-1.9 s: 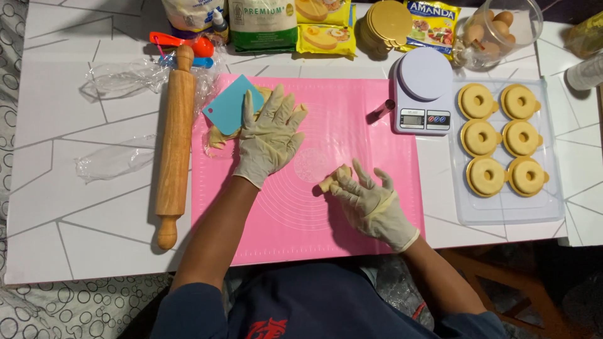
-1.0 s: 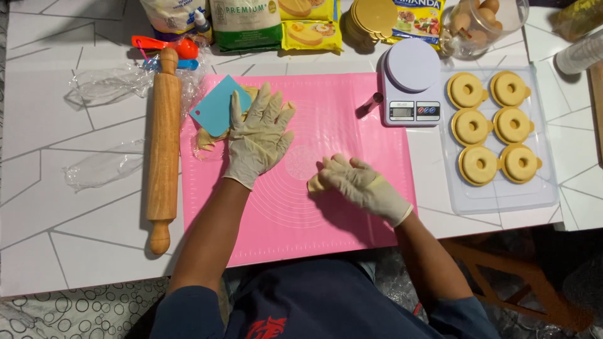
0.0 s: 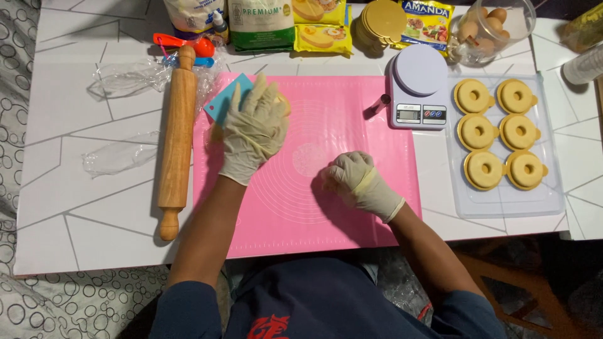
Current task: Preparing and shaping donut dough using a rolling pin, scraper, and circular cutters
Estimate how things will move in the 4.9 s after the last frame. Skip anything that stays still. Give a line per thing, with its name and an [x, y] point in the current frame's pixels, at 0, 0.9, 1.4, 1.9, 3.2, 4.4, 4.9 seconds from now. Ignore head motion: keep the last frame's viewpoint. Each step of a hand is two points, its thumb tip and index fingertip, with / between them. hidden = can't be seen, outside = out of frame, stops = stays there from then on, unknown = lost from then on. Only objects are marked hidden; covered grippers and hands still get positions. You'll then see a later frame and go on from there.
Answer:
wooden rolling pin: [177, 141] [163, 122] [311, 176] [322, 176] [324, 184] [323, 223] [325, 197]
small piece of dough: [331, 178] [323, 175] [323, 175] [323, 175] [323, 176] [321, 185] [322, 179]
left hand: [288, 121]/[285, 104] [185, 153]/[156, 148] [298, 197]/[299, 167] [300, 172]/[291, 163] [309, 175]/[288, 126] [297, 247]/[287, 213] [297, 216]/[292, 190]
right hand: [325, 185]/[333, 175] [340, 150]/[342, 148] [363, 185]/[361, 146] [364, 182]/[365, 150] [356, 184]/[366, 153] [354, 240]/[358, 203] [365, 216]/[363, 186]

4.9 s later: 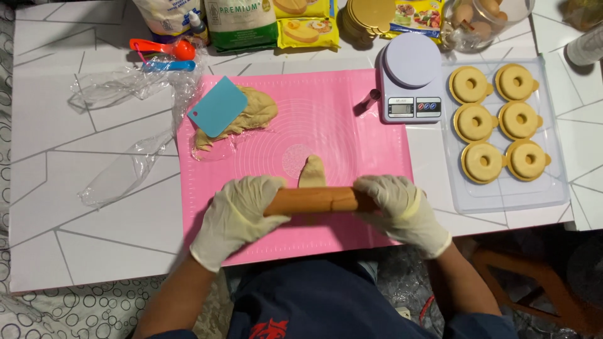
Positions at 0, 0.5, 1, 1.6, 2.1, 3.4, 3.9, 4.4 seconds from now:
wooden rolling pin: [316, 200] [312, 166] [310, 157] [315, 180] [313, 151] [307, 135] [314, 201] [315, 189]
small piece of dough: [312, 181] [313, 186] [312, 187] [314, 193] [312, 187] stops
left hand: [288, 221]/[282, 194] [292, 159]/[286, 115] [284, 129]/[280, 88] [295, 190]/[283, 147] [300, 147]/[274, 144] [290, 204]/[284, 166] [283, 228]/[280, 204] [293, 180]/[268, 132]
right hand: [358, 216]/[355, 187] [342, 171]/[350, 129] [340, 149]/[346, 115] [339, 199]/[355, 156] [346, 162]/[344, 132] [347, 150]/[346, 122] [358, 205]/[350, 179] [340, 183]/[340, 146]

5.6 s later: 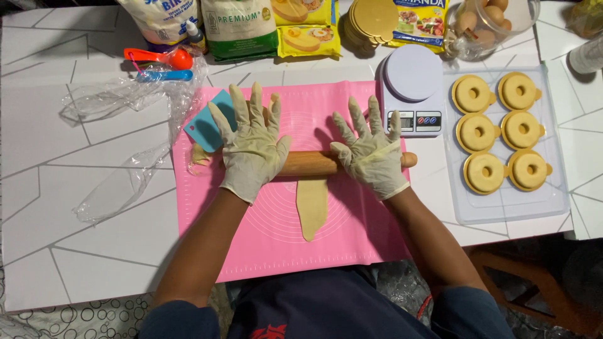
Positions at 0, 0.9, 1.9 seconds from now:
wooden rolling pin: [313, 164] [316, 181] [315, 171]
left hand: [290, 139]/[278, 96] [296, 166]/[288, 139] [329, 130]/[334, 100]
right hand: [335, 146]/[335, 116] [338, 180]/[339, 147] [335, 170]/[337, 143]

